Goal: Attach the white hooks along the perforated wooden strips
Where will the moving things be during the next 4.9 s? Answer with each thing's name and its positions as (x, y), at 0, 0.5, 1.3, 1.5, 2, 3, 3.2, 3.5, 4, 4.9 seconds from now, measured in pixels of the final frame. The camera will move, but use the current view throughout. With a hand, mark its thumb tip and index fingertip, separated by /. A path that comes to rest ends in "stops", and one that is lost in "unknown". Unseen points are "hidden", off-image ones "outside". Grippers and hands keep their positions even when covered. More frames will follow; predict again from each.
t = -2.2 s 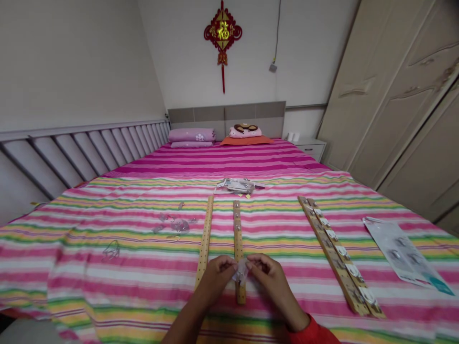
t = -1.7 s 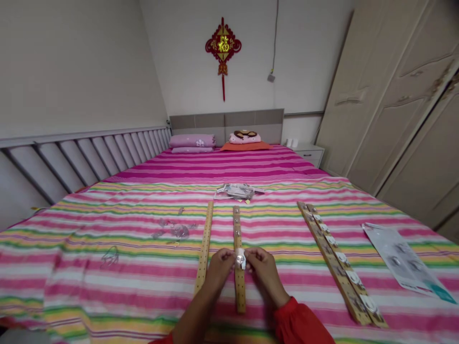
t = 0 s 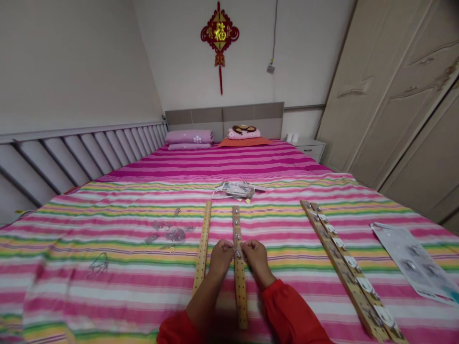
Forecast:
clear adhesive hook: hidden hidden hidden hidden (172, 245) (229, 312) (230, 314) (235, 323) (240, 335) (242, 279)
left hand: (234, 249)/(232, 248) (236, 249)/(238, 246) (165, 249)/(165, 246) (162, 250)/(163, 246) (169, 257)/(169, 257) (222, 301)/(222, 290) (223, 302)/(224, 288) (231, 311)/(233, 297) (239, 318)/(246, 303) (240, 280)/(238, 276)
right hand: (241, 242)/(244, 248) (240, 242)/(244, 250) (243, 239)/(245, 250) (244, 238)/(246, 250) (247, 240)/(246, 249) (238, 299)/(237, 271) (246, 301)/(239, 280) (238, 310)/(233, 313) (239, 324)/(239, 330) (246, 276)/(248, 283)

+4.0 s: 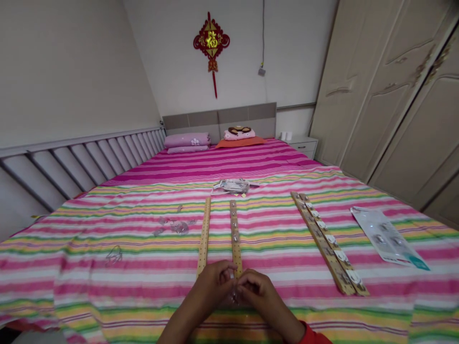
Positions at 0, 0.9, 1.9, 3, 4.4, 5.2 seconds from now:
clear adhesive hook: (235, 291) (237, 255) stops
clear adhesive hook: hidden hidden hidden hidden (217, 265) (237, 292)
left hand: (235, 281)/(241, 272) (236, 257)/(235, 256) (232, 255)/(233, 249) (191, 224)/(195, 223) (216, 261)/(214, 259) (238, 288)/(233, 292)
right hand: (235, 285)/(236, 291) (241, 253)/(244, 260) (240, 250)/(243, 256) (243, 249)/(245, 260) (247, 250)/(246, 254) (240, 290)/(239, 293)

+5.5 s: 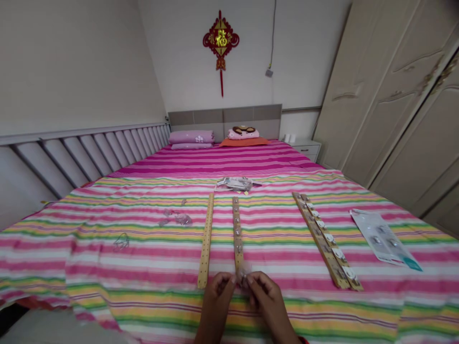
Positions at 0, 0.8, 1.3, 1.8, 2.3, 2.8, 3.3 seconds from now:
perforated wooden strip with clear hooks: (238, 237) (238, 237) (238, 237) (238, 237) (238, 238) (240, 240) (257, 239)
clear adhesive hook: (238, 233) (238, 233) (238, 233) (238, 233) (238, 233) (240, 234) (257, 233)
clear adhesive hook: (239, 248) (239, 248) (239, 248) (239, 248) (239, 248) (242, 251) (265, 252)
clear adhesive hook: (242, 279) (240, 269) (239, 271) (240, 271) (240, 271) (245, 275) (272, 279)
left hand: (237, 275)/(238, 284) (240, 265)/(236, 269) (239, 265)/(234, 267) (239, 267)/(234, 270) (240, 255)/(235, 265) (249, 255)/(239, 266) (249, 255)/(242, 267)
right hand: (248, 276)/(247, 286) (244, 260)/(250, 271) (242, 259)/(249, 271) (240, 257)/(250, 273) (237, 279)/(237, 278) (244, 283)/(244, 285) (273, 286)/(270, 284)

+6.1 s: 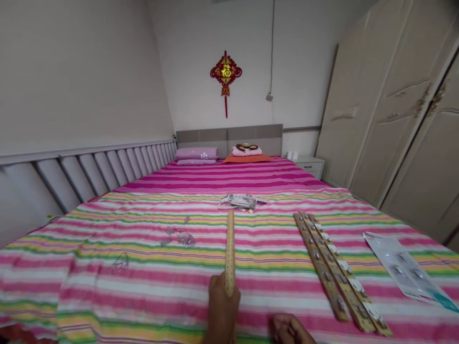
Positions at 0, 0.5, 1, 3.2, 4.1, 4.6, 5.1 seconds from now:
light perforated wooden strip: (230, 262) (244, 273) (243, 266) stops
clear adhesive hook: hidden hidden hidden (248, 264) (238, 217) stops
left hand: (232, 288)/(233, 280) (239, 283)/(238, 276) (190, 242)/(193, 239) (249, 276)/(244, 270) (238, 220)/(236, 221) stops

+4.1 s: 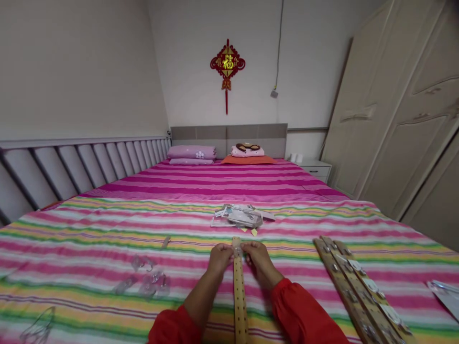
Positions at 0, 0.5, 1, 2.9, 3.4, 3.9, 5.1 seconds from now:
clear adhesive hook: (166, 242) (166, 242) (166, 242) (169, 238) (220, 298) (253, 334) (237, 263)
left hand: (237, 248)/(233, 250) (235, 244)/(233, 246) (236, 246)/(232, 245) (165, 242)/(164, 248) (221, 319)/(215, 315) outside (234, 258)/(233, 260)

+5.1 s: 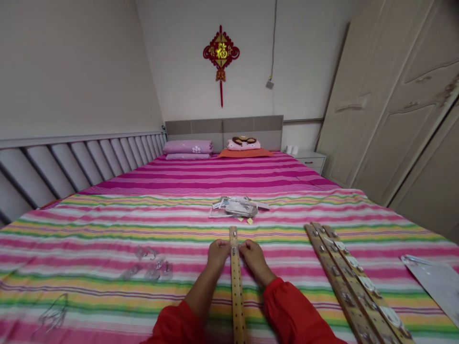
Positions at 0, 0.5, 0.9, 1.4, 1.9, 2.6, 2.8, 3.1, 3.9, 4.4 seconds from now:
clear adhesive hook: hidden hidden hidden hidden hidden hidden (162, 272) (172, 278) outside outside
left hand: (231, 245)/(230, 247) (232, 246)/(229, 247) (232, 247)/(228, 249) (209, 271)/(209, 271) (161, 284)/(166, 276) (162, 276)/(167, 274) (162, 272)/(163, 272) (164, 276)/(165, 289) (218, 332)/(219, 340) outside/(226, 337)
right hand: (239, 245)/(243, 251) (239, 244)/(244, 251) (238, 246)/(242, 252) (247, 285)/(248, 293) (249, 310)/(248, 310) (249, 310)/(248, 313) (249, 310)/(248, 313) (250, 310)/(249, 311) outside outside

